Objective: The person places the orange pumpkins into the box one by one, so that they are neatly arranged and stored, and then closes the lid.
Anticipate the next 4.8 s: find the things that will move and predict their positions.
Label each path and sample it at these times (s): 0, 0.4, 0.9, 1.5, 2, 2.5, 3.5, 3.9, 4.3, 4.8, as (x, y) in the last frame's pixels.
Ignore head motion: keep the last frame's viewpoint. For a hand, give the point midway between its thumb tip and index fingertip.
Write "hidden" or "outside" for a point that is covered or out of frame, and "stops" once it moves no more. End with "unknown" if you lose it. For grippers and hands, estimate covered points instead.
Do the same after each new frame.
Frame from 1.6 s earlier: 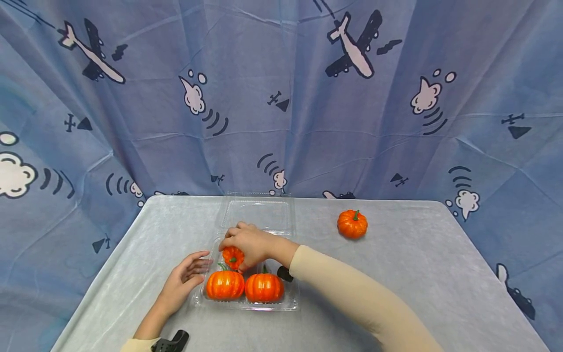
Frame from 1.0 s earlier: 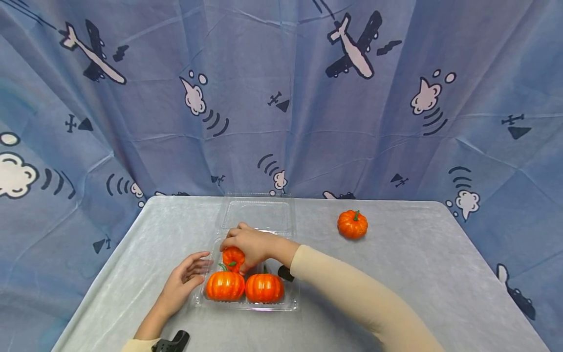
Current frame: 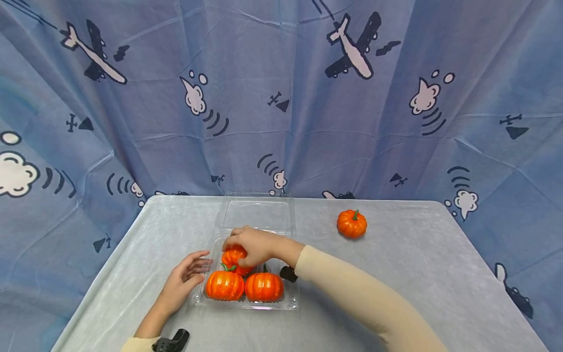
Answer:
right hand: (241, 256) (242, 253) (241, 253) (237, 253) (236, 253) (235, 250) (259, 240) (274, 233) (292, 226) (315, 216)

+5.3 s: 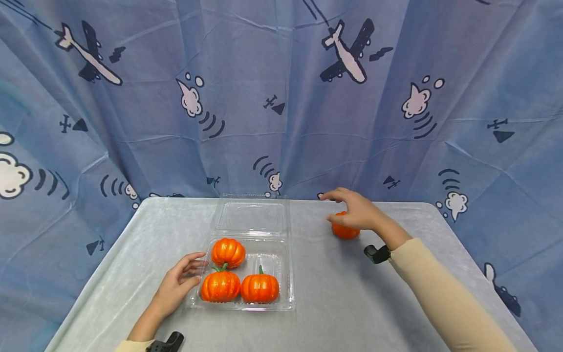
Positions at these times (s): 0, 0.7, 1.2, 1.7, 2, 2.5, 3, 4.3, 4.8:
small orange pumpkin: (345, 228) (345, 228) (345, 228) (344, 225) (344, 224) (343, 224) (342, 224) (324, 228) (310, 228)
right hand: (333, 208) (356, 211) (360, 216) (358, 219) (357, 219) (356, 219) (354, 220) (335, 225) (320, 227)

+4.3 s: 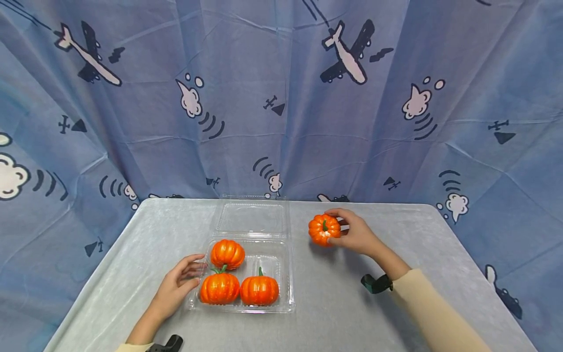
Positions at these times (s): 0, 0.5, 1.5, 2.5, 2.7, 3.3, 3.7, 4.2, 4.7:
small orange pumpkin: (325, 230) (310, 230) (282, 238) (270, 249) (268, 251) (265, 255) stops
right hand: (335, 227) (320, 229) (291, 236) (279, 248) (279, 250) (276, 255) (274, 254) (273, 256) (278, 246)

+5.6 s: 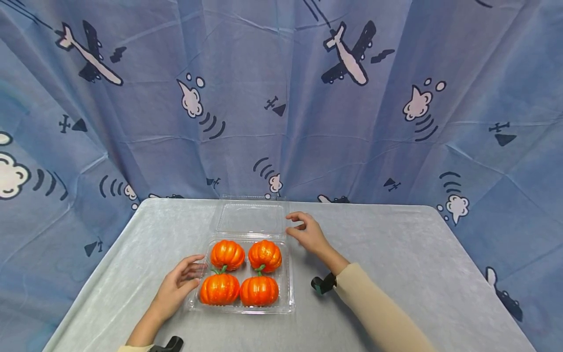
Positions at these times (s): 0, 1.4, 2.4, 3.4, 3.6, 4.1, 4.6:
right hand: (296, 223) (295, 223) (298, 219) (306, 220) (306, 223) (308, 234) (310, 249)

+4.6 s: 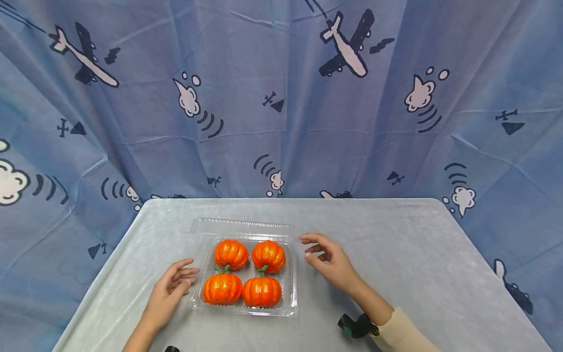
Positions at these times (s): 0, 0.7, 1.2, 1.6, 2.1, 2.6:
left hand: (203, 267) (196, 277) (201, 284) (206, 286) stops
right hand: (312, 246) (308, 276) (304, 292) stops

